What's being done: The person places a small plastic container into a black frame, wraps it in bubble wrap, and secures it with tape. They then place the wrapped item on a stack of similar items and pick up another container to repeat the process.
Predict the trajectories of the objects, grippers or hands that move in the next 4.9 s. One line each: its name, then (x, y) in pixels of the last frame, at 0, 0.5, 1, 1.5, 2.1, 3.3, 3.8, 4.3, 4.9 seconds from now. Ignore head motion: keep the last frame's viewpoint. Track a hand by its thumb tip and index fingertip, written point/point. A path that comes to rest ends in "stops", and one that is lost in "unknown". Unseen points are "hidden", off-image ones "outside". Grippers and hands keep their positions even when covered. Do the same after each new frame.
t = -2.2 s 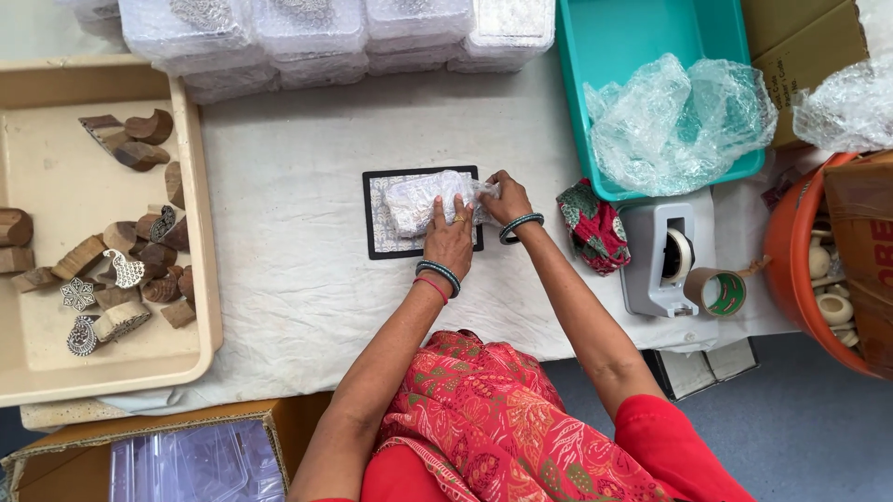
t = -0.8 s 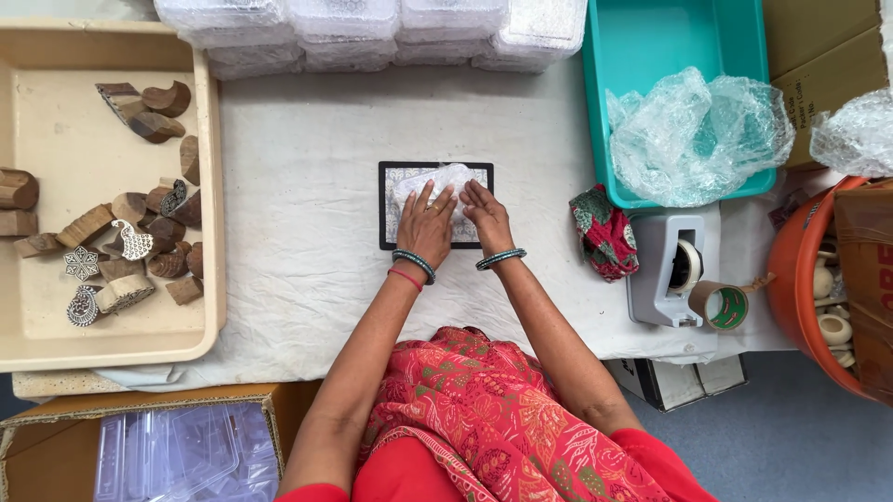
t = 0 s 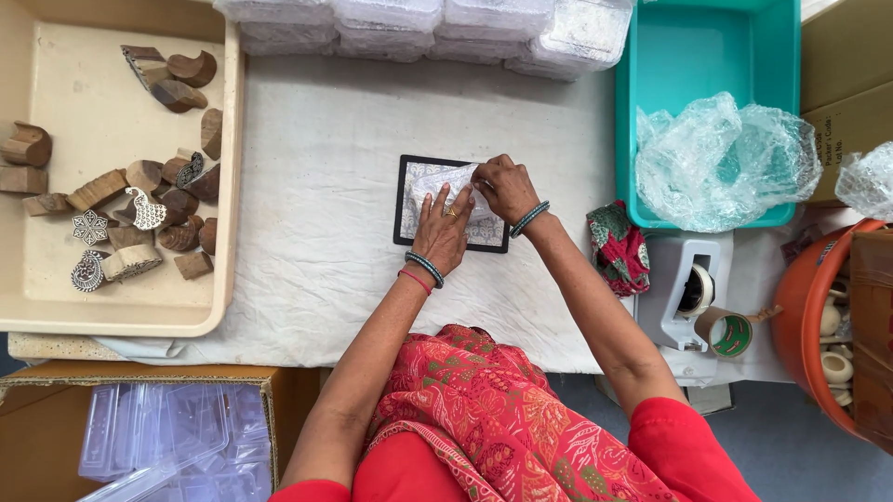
left hand: (462, 236)/(471, 200) (461, 234)/(470, 200) (471, 232)/(476, 186) (465, 208)/(463, 184) (462, 228)/(469, 198) (464, 232)/(474, 201) (456, 228)/(468, 198) (457, 236)/(471, 204) (456, 239)/(472, 206)
right hand: (479, 186)/(478, 182) (503, 162)/(502, 148) (484, 219)/(472, 196) (482, 212)/(477, 184) (482, 207)/(475, 180) (494, 182)/(485, 163) (665, 284)/(664, 278) (695, 320)/(691, 320) (691, 320)/(690, 319)

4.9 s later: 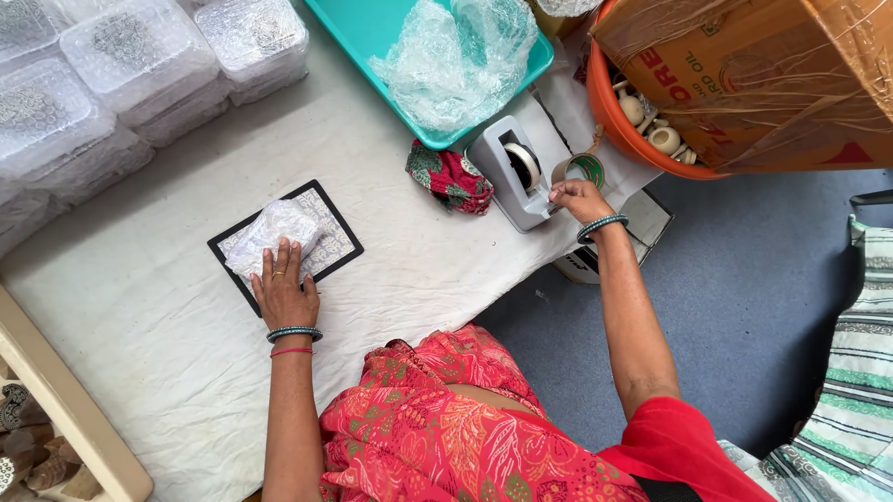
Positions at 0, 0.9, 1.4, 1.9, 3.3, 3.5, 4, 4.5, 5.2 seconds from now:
strip of clear tape: (547, 197) (560, 217) hidden hidden hidden hidden hidden hidden hidden
right hand: (548, 194)/(549, 192) (564, 216)/(569, 220) (404, 197)/(410, 192) (287, 216)/(289, 210) (269, 219)/(254, 226) (271, 220)/(246, 221) (210, 168)/(217, 161) (335, 241)/(306, 225) (342, 246)/(311, 232)

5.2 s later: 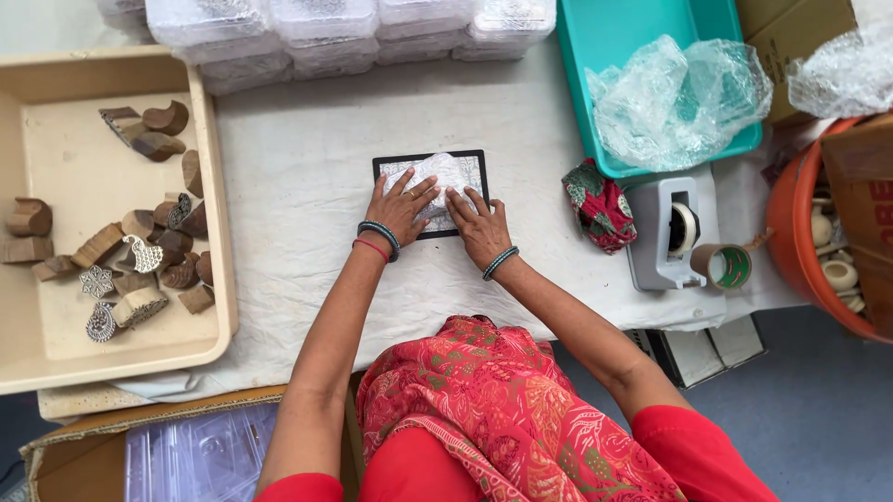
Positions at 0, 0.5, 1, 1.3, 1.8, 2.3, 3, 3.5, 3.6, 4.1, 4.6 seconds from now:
bubble-wrapped plastic container: (427, 184) (438, 185) (441, 203) (438, 205) (436, 204) (435, 205) (439, 204) (445, 204) stops
strip of clear tape: hidden hidden hidden hidden hidden hidden hidden hidden (681, 268) (683, 263) (687, 290)
left hand: (427, 224)/(437, 188) (438, 177)/(438, 134) (424, 203)/(409, 182) (438, 221)/(443, 167) (440, 224)/(442, 187) (432, 194)/(441, 186) (445, 225)/(443, 187) (429, 241)/(445, 187) stops
right hand: (465, 223)/(448, 198) (454, 222)/(456, 201) (466, 218)/(456, 186) (466, 225)/(453, 197) (474, 229)/(449, 197) (475, 225)/(448, 200) (517, 261)/(507, 236) (704, 269)/(702, 267) (690, 264)/(686, 264) (689, 267)/(687, 265) (687, 293)/(685, 299)

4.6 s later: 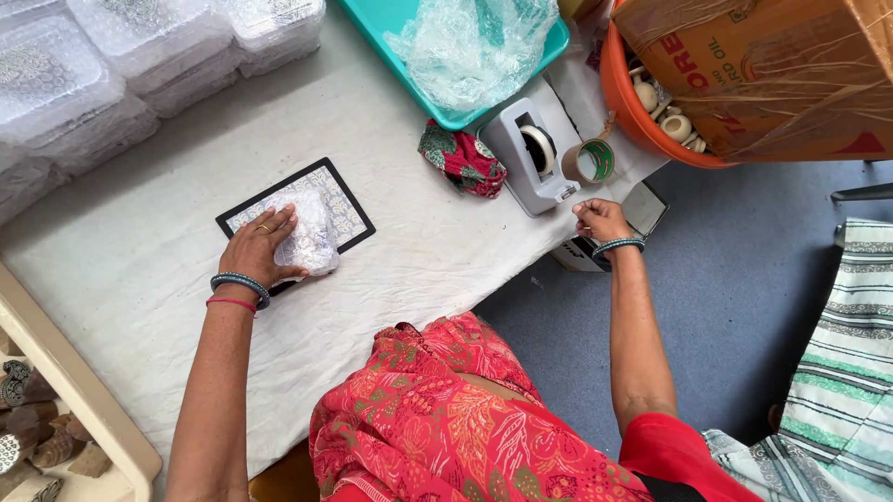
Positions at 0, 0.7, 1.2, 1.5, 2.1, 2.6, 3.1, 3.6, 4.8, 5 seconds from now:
left hand: (308, 282)/(298, 218) (321, 279)/(307, 218) (321, 281)/(308, 219) (323, 281)/(309, 220) (321, 281)/(307, 218) (303, 284)/(284, 277) (264, 258)/(268, 264) (303, 265)/(279, 256) (274, 250)/(254, 234) (285, 254)/(268, 243)
right hand: (573, 206)/(574, 212) (407, 211)/(408, 213) (321, 215)/(330, 224) (319, 221)/(331, 228) (319, 209)/(350, 181) (312, 198)/(312, 173) (356, 214)/(338, 201) (343, 233)/(354, 207) (327, 210)/(332, 194) (322, 208)/(333, 194)

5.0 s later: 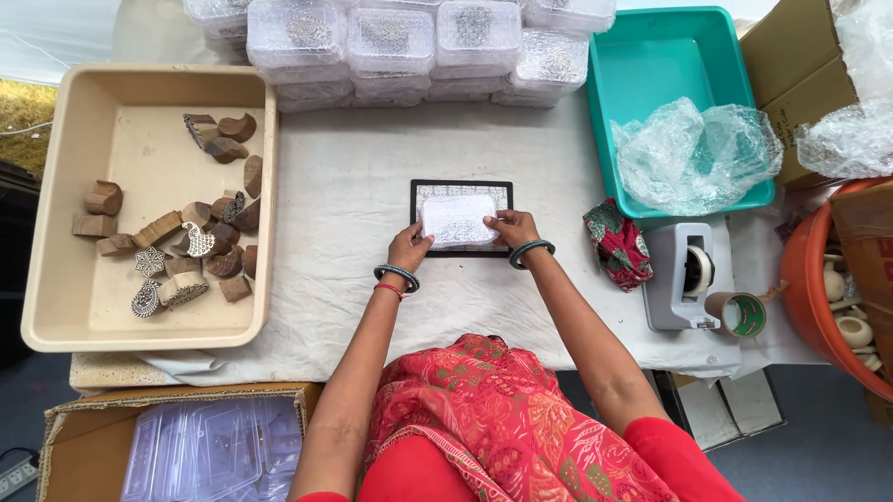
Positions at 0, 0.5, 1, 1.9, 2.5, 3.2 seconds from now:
bubble-wrapped plastic container: (459, 220) (455, 219) (455, 212) (447, 127) outside outside
left hand: (434, 236)/(425, 221) (448, 221)/(436, 192) (450, 217)/(439, 186) (382, 227)/(387, 227) (377, 256)/(394, 272) (379, 254)/(395, 271)
right hand: (485, 218)/(494, 215) (466, 203)/(477, 177) (468, 202)/(474, 175) (485, 129)/(487, 128) outside outside

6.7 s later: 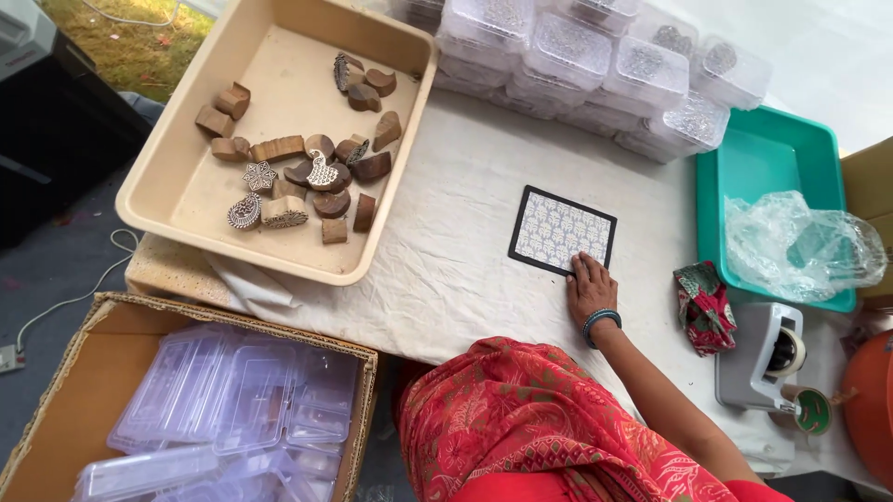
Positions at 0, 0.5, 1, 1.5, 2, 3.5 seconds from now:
empty clear plastic container: hidden hidden hidden outside (491, 264) (529, 276)
right hand: (571, 278)/(577, 256) (571, 274)/(578, 251) (581, 279)/(586, 257) (568, 285)/(574, 263) (565, 289)/(579, 272) (568, 296)/(572, 291)

